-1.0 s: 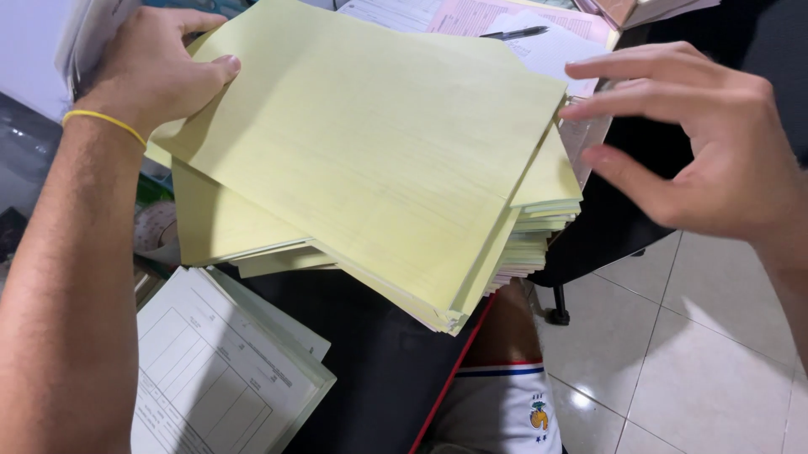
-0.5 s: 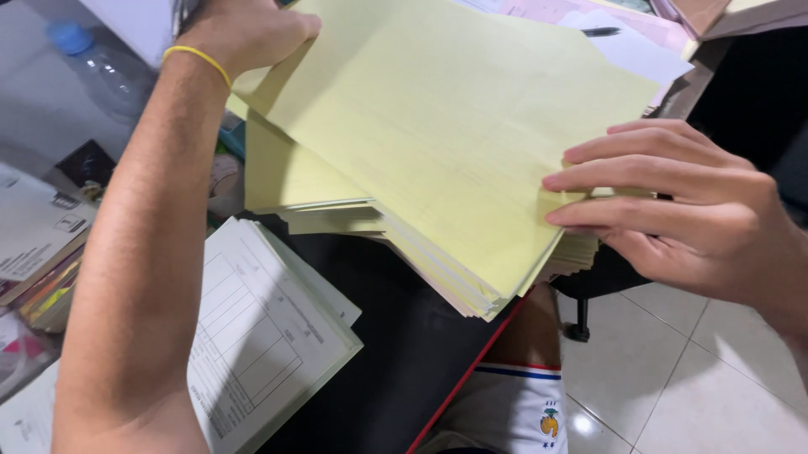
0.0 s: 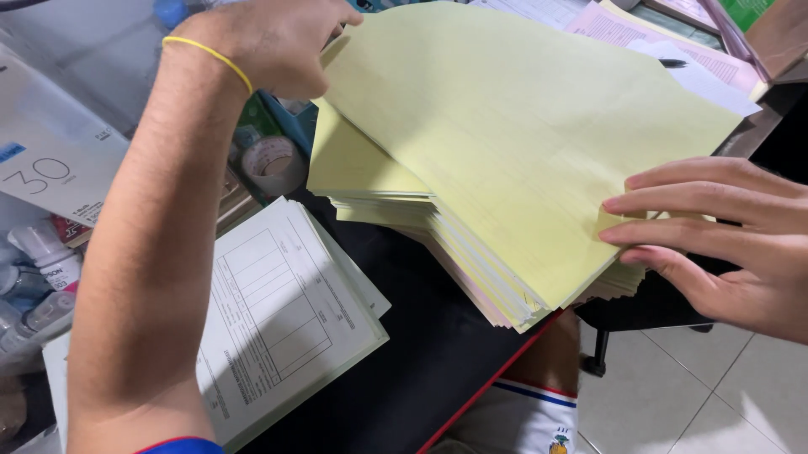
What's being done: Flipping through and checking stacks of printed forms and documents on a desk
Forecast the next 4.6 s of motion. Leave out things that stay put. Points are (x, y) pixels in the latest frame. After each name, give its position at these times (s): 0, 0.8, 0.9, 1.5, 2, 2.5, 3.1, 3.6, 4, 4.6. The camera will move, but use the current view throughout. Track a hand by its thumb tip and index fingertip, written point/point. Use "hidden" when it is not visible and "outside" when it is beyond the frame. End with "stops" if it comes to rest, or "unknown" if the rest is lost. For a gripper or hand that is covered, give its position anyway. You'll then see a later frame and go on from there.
sheaf of yellow papers: (524, 139) (479, 132) stops
white printed forms with yellow copies: (259, 322) (259, 322) (259, 322) (250, 329) (253, 335) stops
left hand: (311, 79)/(346, 60) (333, 286)/(288, 270) (355, 367)/(299, 344) (256, 355)/(256, 365) (246, 356)/(251, 323) (251, 358)/(243, 324) (251, 359)/(245, 323) (270, 366)/(247, 323) (290, 367)/(251, 322) (289, 381)/(249, 320)

